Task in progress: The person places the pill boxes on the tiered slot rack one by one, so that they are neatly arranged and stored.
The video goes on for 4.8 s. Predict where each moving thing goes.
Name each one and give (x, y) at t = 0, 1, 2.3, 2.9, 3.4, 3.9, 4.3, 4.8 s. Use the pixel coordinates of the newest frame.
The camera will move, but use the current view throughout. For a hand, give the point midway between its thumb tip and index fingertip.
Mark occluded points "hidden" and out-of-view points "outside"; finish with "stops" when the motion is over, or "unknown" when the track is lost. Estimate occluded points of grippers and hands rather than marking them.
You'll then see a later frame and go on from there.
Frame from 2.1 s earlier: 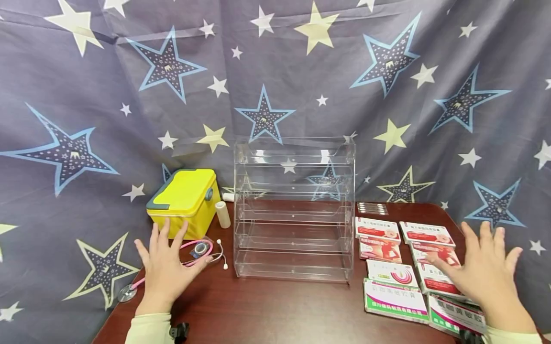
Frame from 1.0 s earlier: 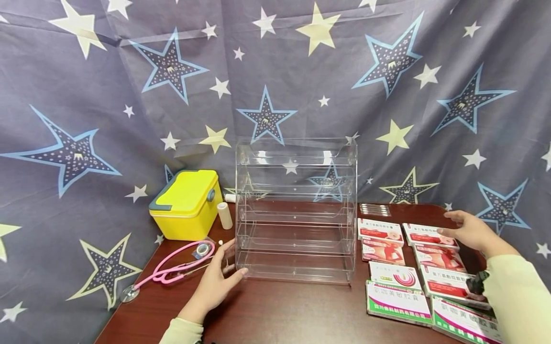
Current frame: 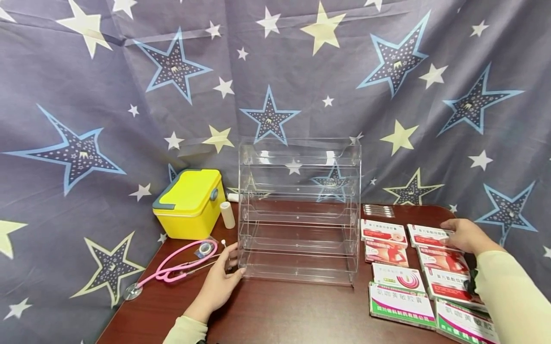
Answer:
white and red medicine box: (435, 237) (439, 234) (325, 120) (285, 140) (273, 147) (270, 149) stops
right hand: (435, 234) (450, 230) (346, 122) (300, 136) (286, 140) (283, 140) (286, 138) (361, 150)

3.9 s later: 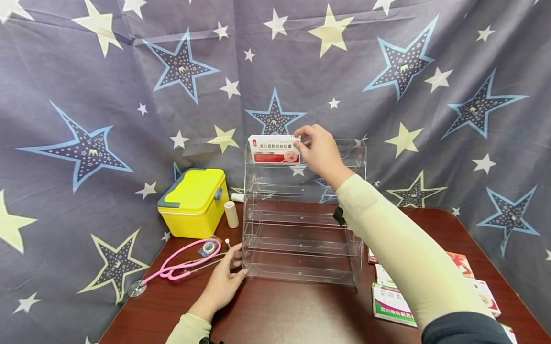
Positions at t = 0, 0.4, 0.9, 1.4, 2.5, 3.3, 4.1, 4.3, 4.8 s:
white and red medicine box: (387, 234) (387, 234) (387, 234) (387, 234) (390, 233) (392, 231) (424, 145) (414, 122) (360, 115)
right hand: (289, 141) (292, 139) (367, 152) (398, 212) (398, 234) (401, 228) (438, 156) (429, 134) (381, 119)

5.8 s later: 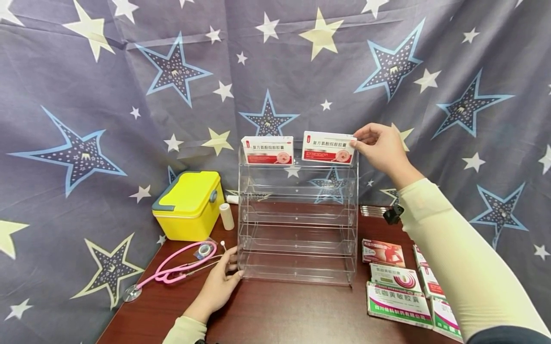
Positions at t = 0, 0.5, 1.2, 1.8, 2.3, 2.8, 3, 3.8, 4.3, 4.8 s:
small red medicine box: (418, 255) (418, 255) (418, 255) (418, 255) (418, 255) (418, 255) (441, 257) stops
right hand: (346, 140) (346, 141) (346, 142) (401, 184) (440, 238) (439, 249) (439, 252) (441, 255) (445, 255) (449, 253)

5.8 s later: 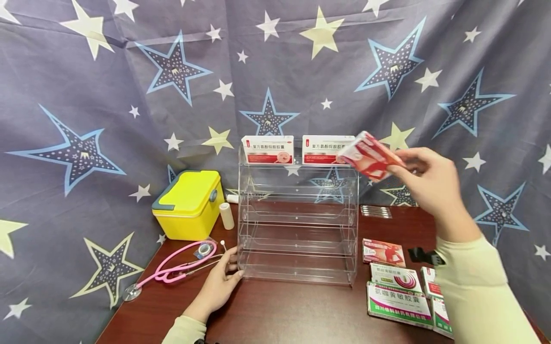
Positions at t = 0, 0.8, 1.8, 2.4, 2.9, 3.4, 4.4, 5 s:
small red medicine box: (372, 157) (281, 173) (266, 180) stops
right hand: (385, 161) (290, 170) (274, 174) (320, 175) (386, 221) (386, 246) (387, 250) (393, 245)

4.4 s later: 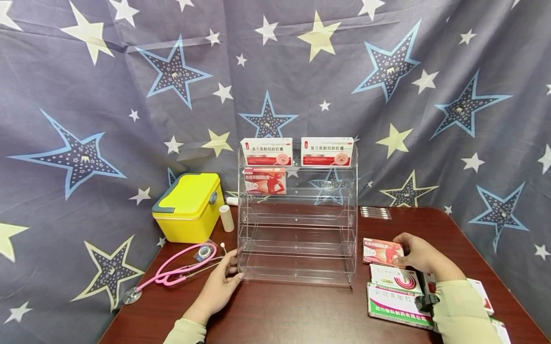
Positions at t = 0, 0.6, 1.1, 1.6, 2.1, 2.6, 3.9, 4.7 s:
small red medicine box: (384, 252) (386, 249) (391, 240) (413, 187) (357, 145) (328, 165) (325, 181) (326, 181)
right hand: (387, 251) (393, 246) (400, 238) (426, 195) (376, 153) (342, 164) (337, 172) (340, 172)

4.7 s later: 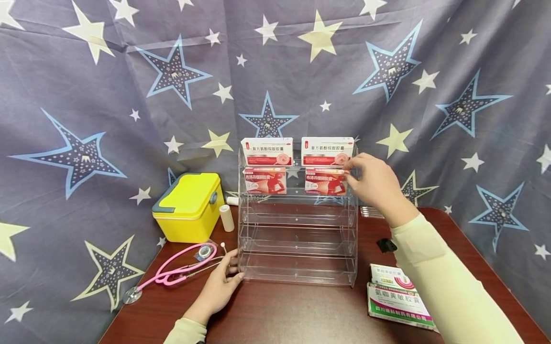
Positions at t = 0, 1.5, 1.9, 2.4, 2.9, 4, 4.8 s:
white and red medicine box: hidden (456, 289) (456, 289) (454, 284) (452, 279) (451, 259) (332, 196)
right hand: (341, 172) (456, 283) (457, 286) (457, 281) (458, 276) (470, 257) (352, 194)

